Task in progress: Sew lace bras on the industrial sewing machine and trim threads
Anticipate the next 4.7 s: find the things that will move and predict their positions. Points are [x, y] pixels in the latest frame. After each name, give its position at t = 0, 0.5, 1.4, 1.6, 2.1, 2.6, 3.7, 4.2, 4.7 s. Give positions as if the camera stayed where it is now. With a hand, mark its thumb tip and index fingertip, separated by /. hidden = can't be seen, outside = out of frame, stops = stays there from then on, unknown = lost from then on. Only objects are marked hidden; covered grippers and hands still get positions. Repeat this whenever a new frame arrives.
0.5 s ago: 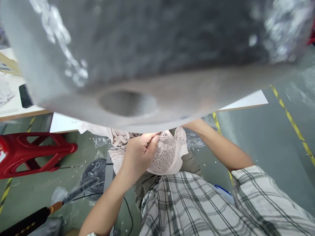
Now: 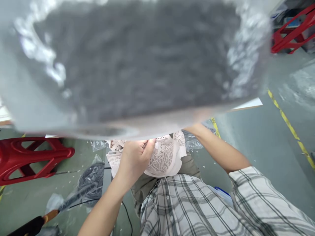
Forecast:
pale pink lace bra: [162, 156] [165, 155] [170, 151] [169, 151] [167, 150] [169, 149] [169, 147] [164, 147] [160, 146]
left hand: [153, 137]/[159, 133] [155, 138]/[161, 134] [153, 143]/[155, 137] [151, 143]/[154, 137] [149, 143]/[150, 135] [153, 141]/[156, 133] [152, 140]/[156, 134] [145, 138]/[148, 136] [141, 136]/[143, 136]

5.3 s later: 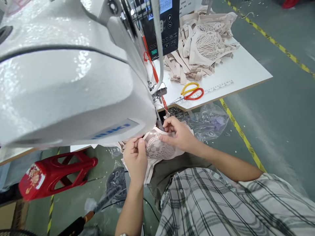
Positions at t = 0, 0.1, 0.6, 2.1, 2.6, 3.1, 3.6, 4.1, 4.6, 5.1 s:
pale pink lace bra: [157, 146] [168, 151] [177, 161] [189, 161] [170, 153] [166, 158] [156, 155] [158, 155] [160, 155] [162, 151]
left hand: [142, 140]/[143, 136] [151, 147]/[150, 144] [161, 148]/[170, 151] unknown
right hand: [159, 137]/[164, 129] [164, 142]/[166, 139] [174, 162]/[173, 161] [178, 160]/[180, 160] [165, 149]/[164, 148] [174, 171]/[170, 160] [173, 150]/[171, 151] [168, 152]/[168, 155] [171, 158]/[174, 161] [175, 151]/[174, 149]

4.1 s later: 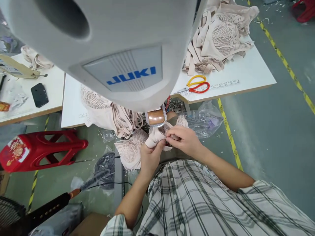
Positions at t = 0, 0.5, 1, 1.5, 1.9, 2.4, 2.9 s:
pale pink lace bra: [157, 138] [159, 138] [162, 134] [164, 132] [166, 132] [160, 146] [141, 127]
left hand: [165, 140]/[166, 136] [167, 143]/[166, 146] [168, 139]/[165, 143] [171, 138]/[169, 144] [172, 135]/[167, 138] [119, 150]/[143, 126] [156, 137]/[158, 123]
right hand: [167, 136]/[167, 140] [169, 143]/[172, 146] [175, 136]/[175, 134] [173, 139]/[171, 138] [172, 137]/[171, 141] [170, 140]/[166, 141] [162, 118]/[168, 119]

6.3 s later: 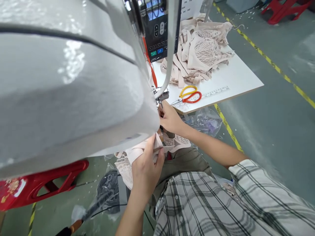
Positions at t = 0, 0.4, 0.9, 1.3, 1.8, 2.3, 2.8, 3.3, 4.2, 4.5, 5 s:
pale pink lace bra: [144, 149] [146, 148] [184, 157] [168, 159] [165, 155] [162, 160] [157, 161] [151, 164] [150, 163] [151, 162] [162, 154]
red and yellow handled scissors: [187, 96] [187, 96] [187, 96] [187, 96] [187, 96] [186, 100] [180, 161] [179, 163] [168, 161] [180, 119] [187, 99]
left hand: [157, 149]/[152, 135] [159, 152]/[134, 136] [179, 183]/[181, 165] [165, 154]/[167, 162] [162, 155]/[165, 166] [157, 160]/[156, 164] [154, 158]/[154, 163] [147, 161]/[147, 166] [145, 157]/[148, 164] [143, 158]/[148, 160] [153, 162]/[151, 159]
right hand: [150, 115]/[145, 106] [158, 126]/[159, 120] [178, 164]/[182, 168] [168, 152]/[163, 151] [165, 157]/[162, 157] [188, 101]/[182, 97] [184, 165]/[177, 157] [183, 166]/[176, 159] [174, 164]/[167, 159] [183, 121]/[180, 114] [168, 141]/[172, 143]

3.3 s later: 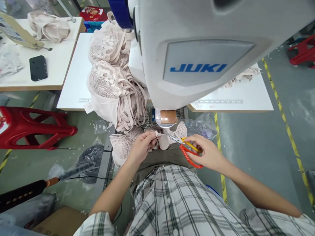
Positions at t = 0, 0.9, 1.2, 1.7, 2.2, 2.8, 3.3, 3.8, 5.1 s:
pale pink lace bra: [160, 139] [158, 138] [161, 137] [172, 134] [176, 142] [158, 122] [154, 121] [157, 122] [162, 121]
red and yellow handled scissors: [185, 146] [176, 142] [199, 108] [214, 92] stops
left hand: [158, 134]/[155, 140] [156, 131]/[154, 139] [157, 130]/[158, 135] [162, 138]/[159, 136] [186, 196]/[167, 138] [171, 134]/[173, 116] [168, 130]/[169, 112] [170, 130]/[172, 112] [172, 132]/[162, 108]
right hand: [187, 151]/[182, 143] [179, 146]/[173, 141] [201, 111]/[199, 105] [181, 124]/[182, 128] [185, 131]/[180, 136] [176, 99]/[175, 101] unknown

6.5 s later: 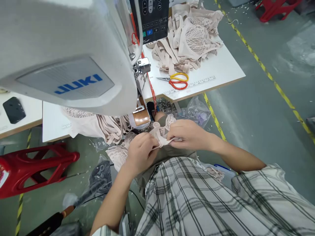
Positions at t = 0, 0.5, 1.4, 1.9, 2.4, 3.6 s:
pale pink lace bra: [161, 136] [157, 137] [156, 137] [155, 137] [176, 149] [129, 161]
left hand: [158, 143]/[160, 146] [155, 145]/[157, 151] [154, 145]/[157, 153] [153, 145]/[155, 149] [158, 138]/[155, 132] [129, 168]/[128, 180]
right hand: [168, 139]/[170, 142] [165, 141]/[166, 142] [162, 144]/[158, 140] [163, 143]/[157, 142] [188, 165]/[184, 154] [143, 174]/[146, 166]

